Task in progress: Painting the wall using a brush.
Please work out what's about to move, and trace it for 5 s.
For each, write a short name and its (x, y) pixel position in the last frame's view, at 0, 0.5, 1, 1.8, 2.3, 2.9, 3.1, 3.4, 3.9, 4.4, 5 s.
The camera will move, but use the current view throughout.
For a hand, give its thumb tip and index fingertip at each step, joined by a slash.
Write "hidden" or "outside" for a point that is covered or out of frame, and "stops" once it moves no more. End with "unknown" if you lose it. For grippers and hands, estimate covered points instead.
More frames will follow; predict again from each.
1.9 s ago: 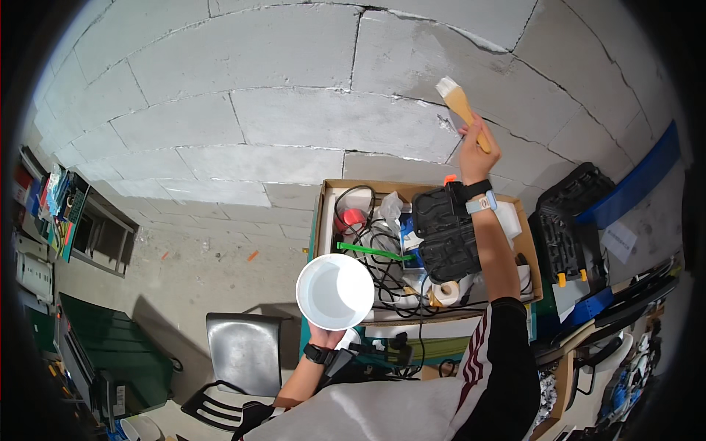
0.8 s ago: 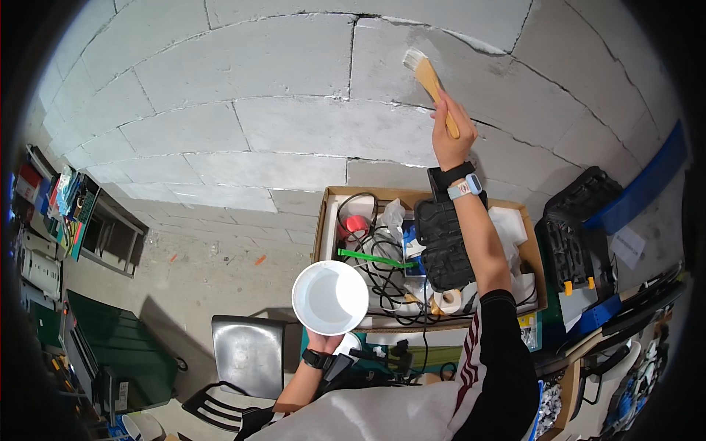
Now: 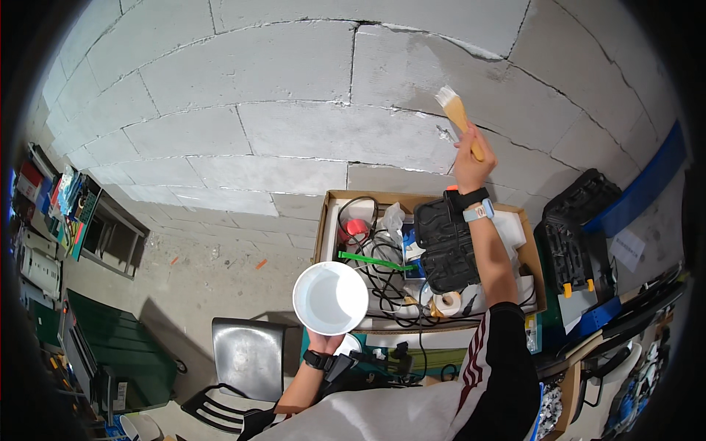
wooden-handled paintbrush: (460, 118) (438, 102) (426, 95) (467, 113) (442, 99) (451, 268) (435, 319) (358, 368) (301, 364) (308, 355) (419, 268)
white paint tub with blue label: (330, 299) (328, 298) (327, 299) (325, 298) (320, 298) (344, 288) (345, 302) (332, 324) (315, 339) (320, 331) (351, 273)
left hand: (310, 304)/(331, 292) (309, 303)/(329, 292) (307, 306)/(326, 294) (305, 305)/(325, 292) (302, 307)/(320, 295) (313, 291)/(343, 280) (308, 301)/(343, 291) (286, 316)/(323, 306) (266, 323)/(302, 317) (272, 318)/(307, 312) (299, 280)/(340, 271)
right hand: (470, 129)/(468, 120) (449, 116)/(448, 107) (439, 114)/(437, 104) (474, 123)/(472, 115) (452, 114)/(452, 106) (492, 273)/(476, 260) (484, 340)/(467, 322) (379, 397)/(391, 367) (311, 366)/(309, 361) (315, 355)/(318, 349) (473, 262)/(450, 263)

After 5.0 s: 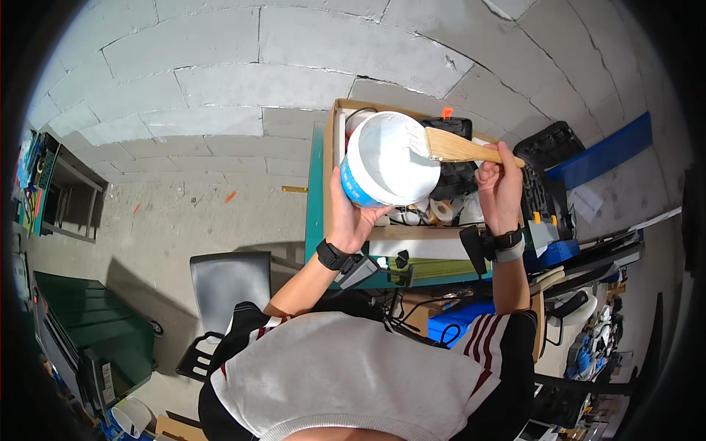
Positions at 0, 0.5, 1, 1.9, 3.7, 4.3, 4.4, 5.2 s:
wooden-handled paintbrush: (461, 150) (472, 84) (477, 14) (479, 15) (483, 26) (475, 16) (482, 20) (499, 33)
white paint tub with blue label: (388, 161) (399, 128) (368, 159) (360, 192) (353, 195) stops
left hand: (338, 167)/(371, 163) (358, 134)/(384, 132) (337, 164)/(360, 158) (328, 190)/(350, 185) (321, 196)/(342, 188) stops
right hand: (507, 145)/(487, 146) (505, 104)/(497, 103) (497, 29)/(488, 23) (497, 28)/(492, 22) (490, 31)/(487, 28) (489, 30)/(488, 25) (492, 31)/(490, 27) (508, 48)/(508, 43)

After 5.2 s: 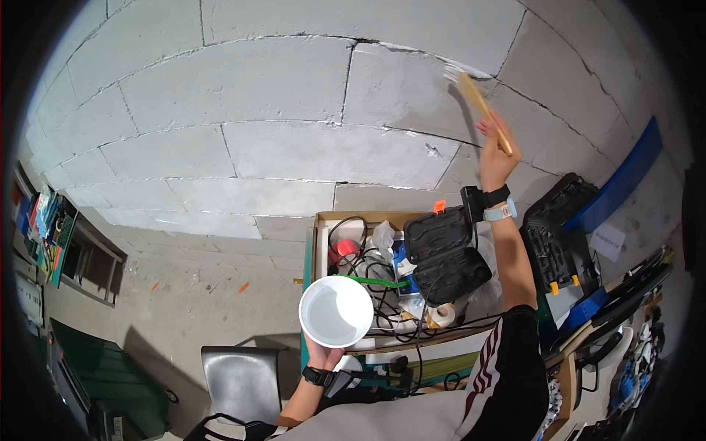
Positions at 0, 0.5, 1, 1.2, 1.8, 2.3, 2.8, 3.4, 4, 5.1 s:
wooden-handled paintbrush: (479, 104) (441, 88) (459, 95) (455, 91) (452, 87) (450, 83) (452, 93) (452, 88) (470, 92) (479, 119)
right hand: (492, 121)/(491, 113) (451, 110)/(452, 95) (467, 116)/(469, 103) (461, 105)/(463, 93) (458, 102)/(459, 88) (462, 94)/(462, 84) (470, 103)/(464, 95) (470, 95)/(462, 88) (489, 98)/(478, 94) (489, 129)/(487, 121)

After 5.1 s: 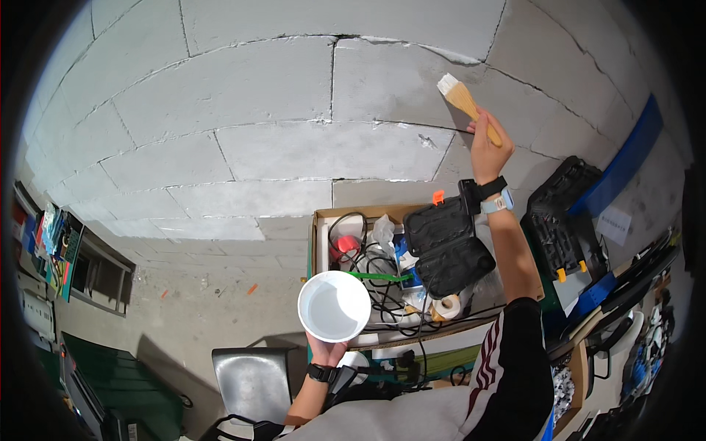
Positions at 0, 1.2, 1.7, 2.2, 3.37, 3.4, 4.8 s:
wooden-handled paintbrush: (467, 106) (420, 128) (413, 117) (406, 105) (444, 248) (448, 259) (314, 417)
white paint tub with blue label: (334, 306) (333, 306) (331, 307) hidden (333, 314) (335, 318) (310, 383)
right hand: (477, 114)/(475, 107) (427, 146)/(419, 129) (419, 135)/(413, 120) (414, 128)/(405, 115) (486, 250)/(467, 243) (492, 263)/(471, 254) (316, 413)/(316, 407)

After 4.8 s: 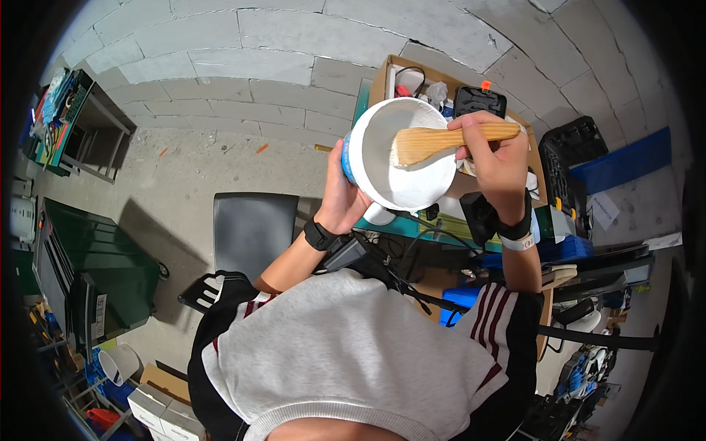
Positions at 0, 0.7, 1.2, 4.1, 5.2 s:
wooden-handled paintbrush: (447, 140) (485, 116) (505, 80) (491, 24) (496, 35)
white paint tub with blue label: (398, 154) (417, 131) (442, 113) hidden hidden
left hand: (338, 140)/(378, 138) (367, 127)/(401, 130) (407, 106)/(429, 114) unknown
right hand: (462, 122)/(451, 128) (531, 111)/(512, 109) (533, 95)/(525, 90) (501, 34)/(499, 30) (492, 53)/(497, 40)

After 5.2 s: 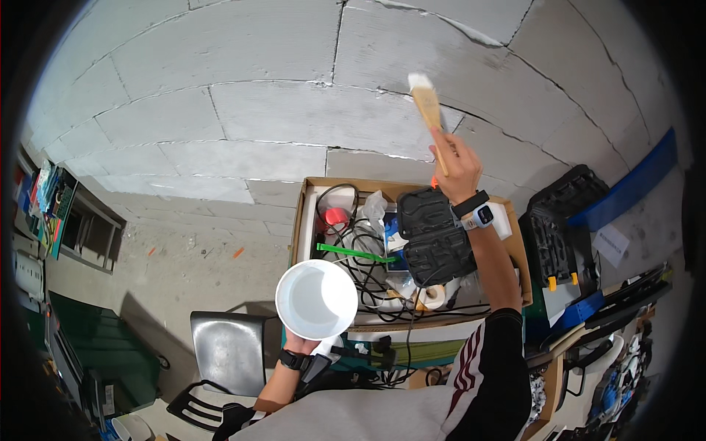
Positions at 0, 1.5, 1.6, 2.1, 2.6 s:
wooden-handled paintbrush: (430, 117) (409, 96) (421, 97) (410, 94) (426, 107)
right hand: (430, 147)/(431, 128) (423, 117)/(423, 101) (436, 118)/(438, 104) (427, 112)/(427, 98) (443, 126)/(441, 112)

